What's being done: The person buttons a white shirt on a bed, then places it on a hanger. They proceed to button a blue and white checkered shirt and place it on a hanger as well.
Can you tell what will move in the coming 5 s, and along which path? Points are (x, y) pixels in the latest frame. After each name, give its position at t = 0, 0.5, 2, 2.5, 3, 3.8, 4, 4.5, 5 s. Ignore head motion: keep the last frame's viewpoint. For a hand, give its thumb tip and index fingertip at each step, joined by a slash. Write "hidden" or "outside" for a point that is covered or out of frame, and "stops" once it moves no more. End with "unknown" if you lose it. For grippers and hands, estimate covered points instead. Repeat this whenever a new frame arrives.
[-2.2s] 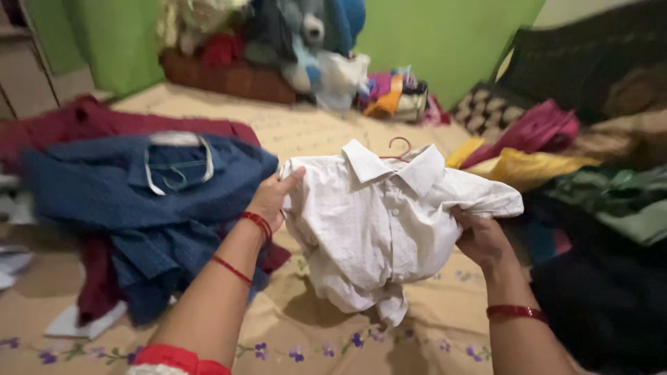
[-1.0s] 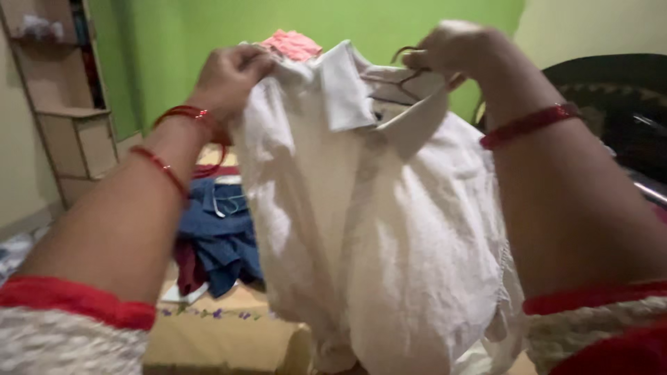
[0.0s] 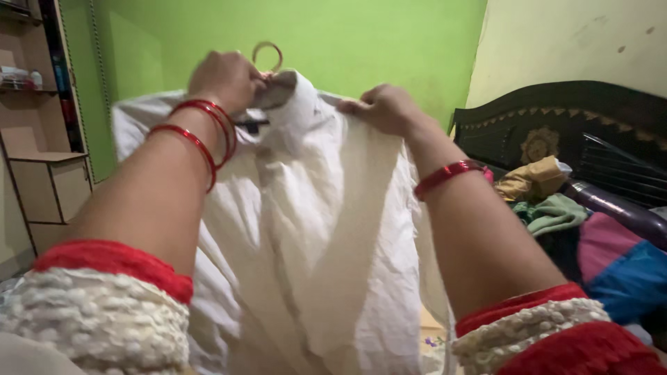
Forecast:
white dotted shirt: (302, 240) (313, 235) (320, 233) (324, 234) (309, 229) (303, 229) (291, 231) (283, 233) (278, 239)
red wire hanger: (267, 71) (297, 71) (321, 85) (326, 86) (291, 79) (305, 76) (300, 66) (296, 80) (287, 90)
left hand: (263, 89)/(262, 84) (240, 85)/(214, 59) (210, 103)/(207, 102) (224, 100)/(217, 98) (248, 104)/(240, 102) (233, 91)/(236, 85) (232, 90)/(235, 87) (196, 92)/(196, 99) (178, 75)/(187, 82)
right hand: (340, 105)/(356, 110) (390, 82)/(396, 79) (403, 113)/(400, 117) (403, 116)/(401, 120) (371, 105)/(371, 108) (361, 78)/(361, 78) (317, 98)/(318, 92) (329, 99)/(332, 92) (324, 108)/(331, 83)

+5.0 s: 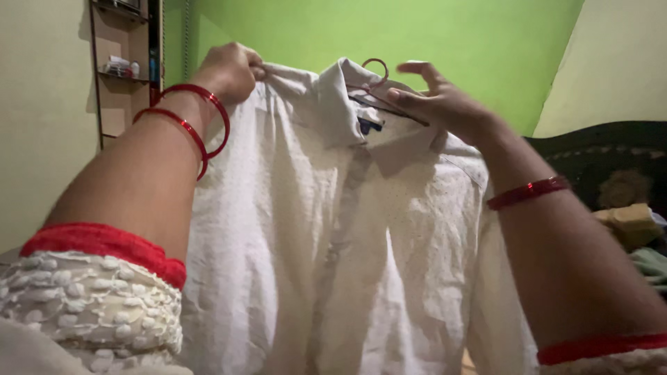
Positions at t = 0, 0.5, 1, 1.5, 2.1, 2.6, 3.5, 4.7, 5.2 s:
white dotted shirt: (339, 234) (313, 249) (288, 264) (266, 277) (286, 209) stops
red wire hanger: (370, 86) (314, 99) (287, 135) (241, 188) (206, 229) stops
blue and white checkered shirt: (24, 256) (24, 256) (24, 256) (24, 256) (24, 256) outside (91, 175) (226, 243) (260, 279)
left hand: (257, 69)/(263, 76) (203, 79)/(207, 80) (210, 124)/(205, 121) (208, 180)/(197, 173) (193, 196)/(179, 189) (35, 302)/(18, 305) (252, 109)/(243, 102) (338, 233)/(345, 239) (361, 247)/(371, 252)
right hand: (394, 107)/(402, 81) (408, 147)/(417, 145) (369, 140)/(379, 139) (359, 170)/(366, 150) (278, 201)/(281, 194) (221, 226)/(214, 225) (209, 152)/(219, 138) (334, 262)/(339, 267) (351, 281)/(359, 278)

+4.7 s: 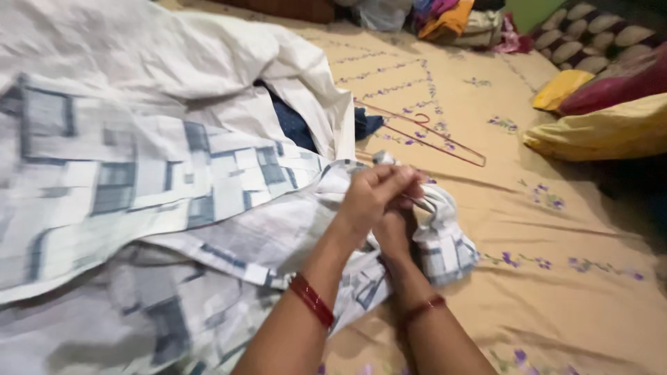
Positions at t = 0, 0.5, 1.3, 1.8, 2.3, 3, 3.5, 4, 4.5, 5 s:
white dotted shirt: (177, 63) (177, 63) (177, 63) (177, 63) (177, 63) (177, 63) (177, 63) (235, 170) (239, 147) (230, 133)
blue and white checkered shirt: (177, 219) (254, 246) (248, 238) (273, 241) (340, 249) (394, 329) (375, 338) (391, 358) (387, 364) (403, 345)
dark blue dotted shirt: (297, 125) (297, 125) (297, 125) (297, 125) (297, 125) (297, 125) (297, 125) (303, 166) (252, 214) (274, 182)
maroon shirt: hidden hidden hidden hidden hidden hidden hidden (337, 248) (231, 213) (234, 215)
left hand: (407, 172)/(420, 181) (473, 212)/(493, 220) (468, 228)/(482, 214) (380, 232)/(351, 180) (249, 167)/(252, 157) (485, 201)/(506, 196) (361, 240)/(391, 219) (331, 225)/(319, 203) (239, 198)/(226, 181) (273, 186)/(270, 183)
right hand: (384, 198)/(390, 203) (407, 221)/(418, 213) (424, 218)/(429, 215) (515, 146)/(512, 134) outside (527, 263)/(494, 227) (518, 286)/(525, 281) (499, 276)/(502, 272) (505, 273)/(508, 267) (504, 264)/(509, 259)

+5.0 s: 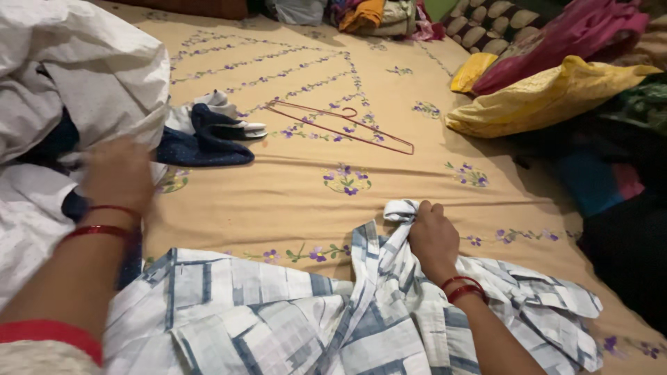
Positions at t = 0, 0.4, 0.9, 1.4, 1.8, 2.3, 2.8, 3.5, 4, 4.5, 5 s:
white dotted shirt: (73, 104) outside stops
blue and white checkered shirt: (333, 318) (363, 323) (343, 346) (339, 341) (327, 326) (336, 323) (391, 319) (540, 221) (456, 200) (433, 124) hidden
dark blue dotted shirt: (135, 167) (89, 228) stops
left hand: (147, 170)/(143, 167) (223, 170)/(203, 155) (240, 188)/(213, 173) (264, 212)/(247, 197) (322, 235)/(304, 236) (316, 207)/(305, 204) outside unknown
right hand: (419, 221)/(423, 216) (424, 221)/(426, 214) (417, 223)/(418, 219) (415, 221)/(414, 212) (400, 224)/(396, 198) (347, 279)/(357, 264) (438, 145)/(424, 77) unknown

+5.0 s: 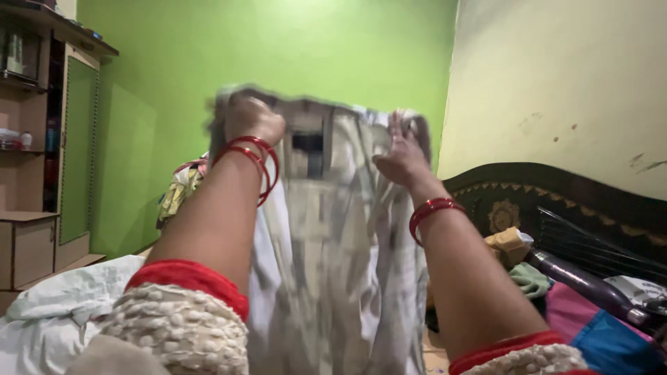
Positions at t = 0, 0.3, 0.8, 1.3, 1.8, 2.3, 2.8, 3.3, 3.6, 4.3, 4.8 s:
blue and white checkered shirt: (328, 245) (334, 244) (342, 246) (336, 313) (325, 363) outside outside outside stops
red wire hanger: (330, 279) (330, 279) (330, 279) (330, 279) (330, 279) (330, 279) (330, 279) (324, 304) (323, 303) (314, 297) (319, 308)
left hand: (274, 120)/(235, 79) (267, 135)/(256, 96) (289, 191)/(277, 175) (294, 267)/(287, 262) (289, 306)/(279, 293) (298, 323)/(292, 311) (298, 321)/(291, 316) (297, 320)/(292, 317) (297, 320)/(292, 315) (299, 320)/(292, 314) (294, 307)/(296, 306)
right hand: (380, 160)/(402, 113) (396, 161)/(419, 115) (386, 206)/(399, 174) (366, 276)/(382, 253) (351, 306)/(368, 291) (366, 321)/(368, 321) (354, 318)/(350, 309) (347, 318)/(345, 313) (352, 314)/(351, 314) (342, 282)/(344, 281) (351, 317)/(353, 316)

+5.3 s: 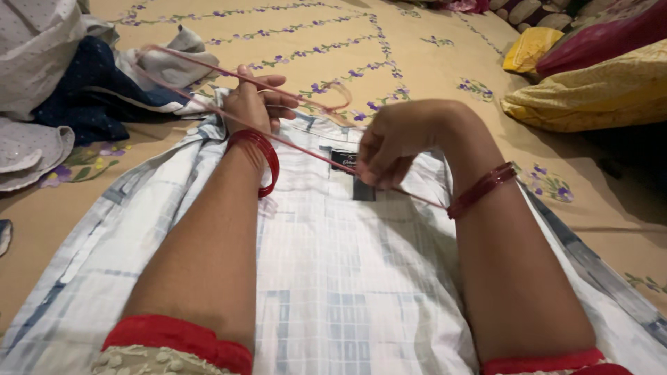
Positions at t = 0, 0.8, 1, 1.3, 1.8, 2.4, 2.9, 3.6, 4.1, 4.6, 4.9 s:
blue and white checkered shirt: (333, 260) (333, 260) (319, 255) (318, 255) (315, 259) (313, 266) (325, 267) (320, 275) (307, 280) (316, 254) (319, 260)
red wire hanger: (318, 133) (346, 136) (346, 146) (345, 159) (368, 124) (354, 159) (359, 156) (349, 158) (332, 177) (328, 141) (339, 144)
left hand: (238, 64)/(281, 82) (216, 62)/(228, 68) (212, 88)/(196, 79) (215, 81)/(210, 71) (297, 98)/(281, 100) (321, 139)/(306, 117) (324, 179)/(308, 158) (315, 184)/(294, 160) (310, 187)/(293, 160) (321, 168)/(304, 158) (317, 168)/(302, 159)
right hand: (372, 176)/(370, 174) (418, 174)/(413, 177) (414, 171)/(410, 170) (267, 150)/(264, 112) (290, 156)/(285, 147) (462, 151)/(472, 130) (442, 121)/(470, 116) (395, 60)/(406, 50) (325, 164)/(338, 157) (340, 151)/(357, 156) (367, 221)/(385, 218)

